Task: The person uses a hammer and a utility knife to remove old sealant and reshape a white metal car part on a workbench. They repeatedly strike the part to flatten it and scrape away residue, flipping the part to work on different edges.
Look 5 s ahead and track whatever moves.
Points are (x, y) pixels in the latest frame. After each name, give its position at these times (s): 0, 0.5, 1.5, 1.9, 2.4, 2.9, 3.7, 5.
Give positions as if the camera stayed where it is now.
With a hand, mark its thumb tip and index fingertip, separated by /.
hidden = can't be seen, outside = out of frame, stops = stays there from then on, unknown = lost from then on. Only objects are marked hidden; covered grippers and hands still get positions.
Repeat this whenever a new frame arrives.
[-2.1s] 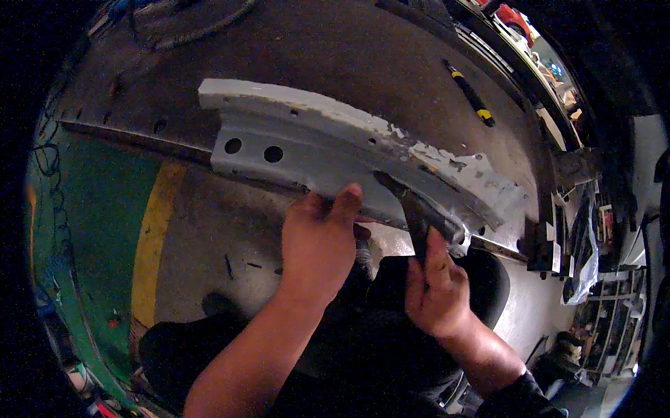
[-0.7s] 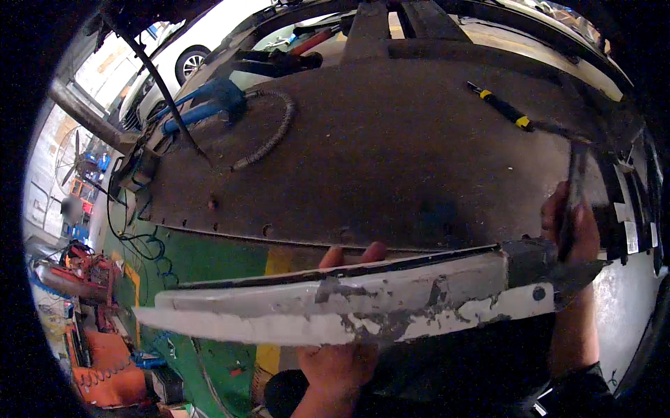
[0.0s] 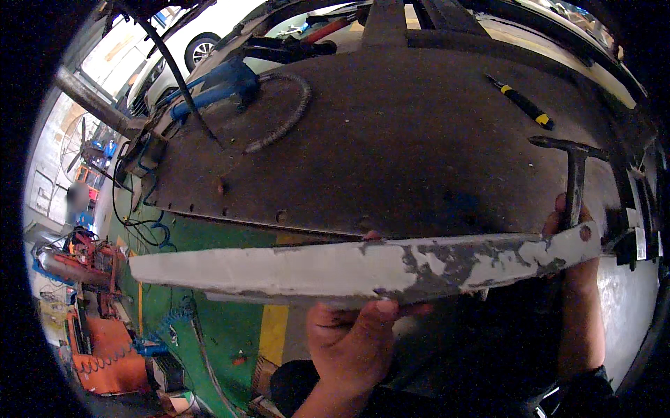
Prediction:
white metal car part: (372, 268) (379, 257) (459, 224) (461, 217) (448, 205) stops
dark metal hammer: (575, 193) (576, 190) (580, 198) (573, 265) (495, 236) (493, 229) (504, 239) (490, 230)
left hand: (383, 300)/(370, 259) (383, 287)/(373, 250) (446, 240)/(442, 253) (450, 235)/(451, 258) (452, 234)/(458, 253) (455, 234)/(461, 252) stops
right hand: (571, 216)/(561, 203) (574, 220)/(560, 202) (584, 206)/(575, 205) (558, 290)/(558, 253) (506, 275)/(495, 232) (502, 275)/(492, 225) (505, 273)/(495, 232) (499, 279)/(491, 235)

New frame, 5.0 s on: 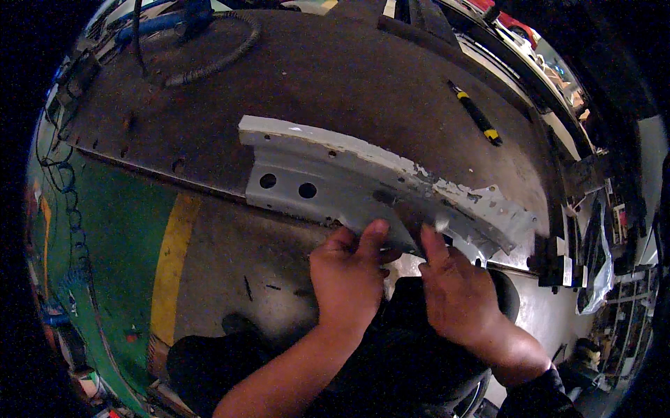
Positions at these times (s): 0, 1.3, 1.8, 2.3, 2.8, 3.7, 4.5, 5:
white metal car part: (379, 189) (381, 188) (378, 189) (388, 204) (350, 212) (227, 311) (272, 197) (331, 251)
dark metal hammer: (421, 225) (446, 245) (438, 235) (558, 278) (527, 211) (512, 201) (517, 215) (517, 215)
left hand: (380, 225)/(380, 240) (381, 225)/(378, 242) (378, 224)/(377, 243) (373, 224)/(369, 239) (309, 266)/(313, 227) (204, 265)/(260, 268) (184, 216)/(215, 193) (399, 314)/(319, 195)
right hand: (423, 280)/(424, 231) (437, 280)/(444, 235) (435, 280)/(444, 235) (539, 287)/(563, 251) (529, 223)/(537, 199) (519, 208)/(515, 202) (366, 327)/(343, 318) (364, 335)/(353, 330)

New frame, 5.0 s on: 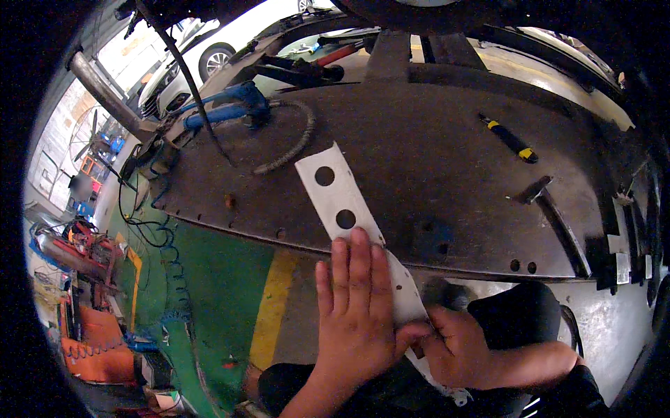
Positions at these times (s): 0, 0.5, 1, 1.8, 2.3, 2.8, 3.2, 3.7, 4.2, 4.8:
white metal car part: (389, 282) (424, 237) (395, 259) (354, 300) (375, 283) (396, 271) (380, 287) (350, 282) (362, 311) (378, 301)
left hand: (431, 322)/(374, 249) (449, 359)/(423, 285) (434, 334)/(371, 271) (308, 278)/(268, 239) (393, 307)/(303, 247) (432, 323)/(369, 255) (406, 318)/(313, 246) (352, 296)/(293, 267) (337, 325)/(332, 290) (341, 277)/(341, 270)
right hand: (410, 338)/(408, 337) (449, 289)/(440, 292) (430, 325)/(423, 312) (407, 363)/(411, 360) (415, 352)/(417, 344) (423, 338)/(411, 339) (420, 353)/(421, 348) (394, 358)/(394, 331) (444, 349)/(437, 303) (419, 345)/(402, 317)

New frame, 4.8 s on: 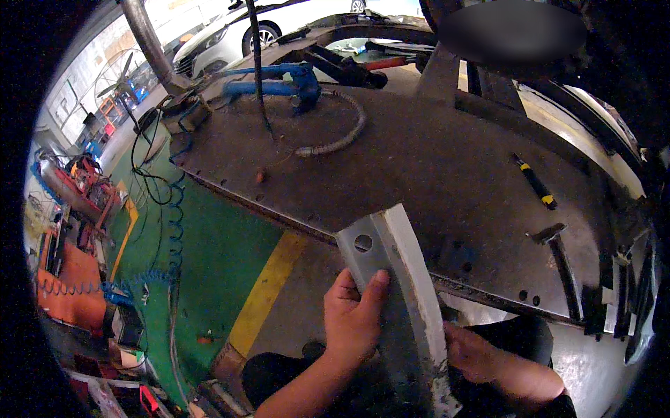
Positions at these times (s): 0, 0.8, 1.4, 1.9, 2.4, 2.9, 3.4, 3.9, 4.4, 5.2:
white metal car part: (406, 303) (436, 282) (431, 270) (440, 272) (436, 271) (440, 264) (431, 247) (441, 246) (442, 240) (437, 245)
dark metal hammer: (564, 272) (564, 272) (564, 272) (562, 256) (567, 249) (526, 269) (392, 238) (392, 236) (387, 234) (384, 240)
left hand: (380, 273)/(378, 267) (383, 260)/(390, 257) (383, 250)/(393, 253) (388, 249)/(394, 254) (388, 247)/(392, 254) (392, 247)/(396, 254) (396, 248)/(397, 263) (417, 269)/(423, 275) (420, 268)/(423, 281) (414, 269)/(418, 280)
right hand: (437, 350)/(417, 324) (528, 321)/(503, 283) (501, 305)/(505, 274) (544, 268)/(554, 249) (569, 259)/(576, 255) (471, 323)/(487, 280) (400, 271)/(393, 222) (399, 272)/(395, 224) (400, 271)/(392, 221) (396, 272)/(389, 225)

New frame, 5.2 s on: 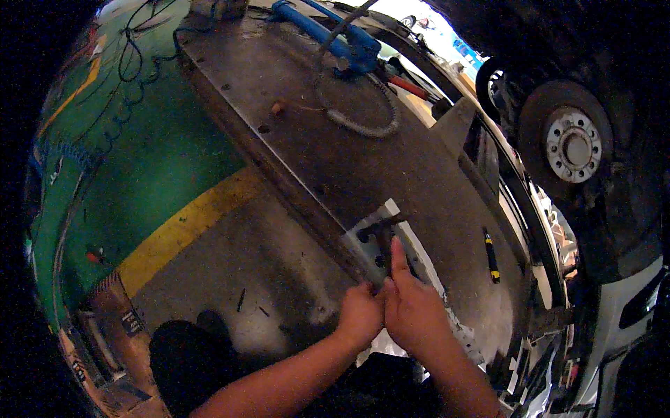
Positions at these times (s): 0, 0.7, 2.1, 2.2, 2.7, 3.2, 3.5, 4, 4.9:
white metal car part: (417, 272) (415, 273) (422, 282) (424, 284) (409, 282) (412, 277) (410, 283) (413, 308) (425, 314)
dark metal hammer: (386, 248) (385, 249) (402, 271) (404, 270) (409, 286) (406, 278) (436, 304) (499, 321) (473, 320)
left hand: (388, 285)/(382, 296) (386, 290)/(378, 300) (395, 285)/(385, 299) (395, 284)/(387, 299) (394, 285)/(385, 301) (394, 284)/(386, 297) (392, 287)/(388, 297) (404, 325)/(394, 308) (395, 363)/(385, 320)
right hand: (392, 284)/(404, 238) (390, 295)/(402, 247) (404, 310)/(419, 266) (406, 310)/(422, 265) (409, 320)/(425, 280) (403, 314)/(419, 272) (430, 331)/(453, 295) (495, 333)/(505, 320) (426, 337)/(418, 324)

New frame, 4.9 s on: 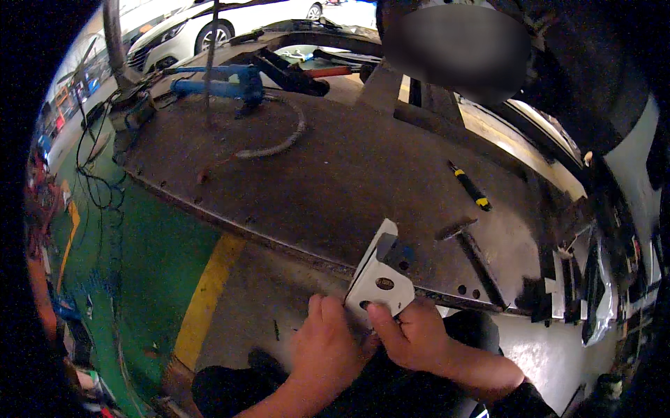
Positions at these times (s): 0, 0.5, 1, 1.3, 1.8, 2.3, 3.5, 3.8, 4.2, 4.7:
white metal car part: (375, 287) (360, 309) (360, 309) (307, 292) (297, 283) (293, 281) (291, 275) (291, 274) stops
left hand: (371, 343)/(338, 307) (353, 323)/(338, 292) (348, 342)/(340, 317) (334, 333)/(340, 322) (332, 324)/(336, 302) (237, 289)/(240, 288) (251, 275)/(254, 270) (301, 284)/(300, 272) (312, 288)/(310, 278) (308, 286)/(308, 277)
right hand: (368, 313)/(371, 301) (386, 286)/(369, 294) (390, 289)/(383, 283) (376, 310)/(364, 301) (365, 305)/(369, 299) (363, 299)/(362, 293) (362, 290)/(363, 290) (363, 288)/(362, 291) (438, 292)/(444, 285) (483, 260)/(491, 252)

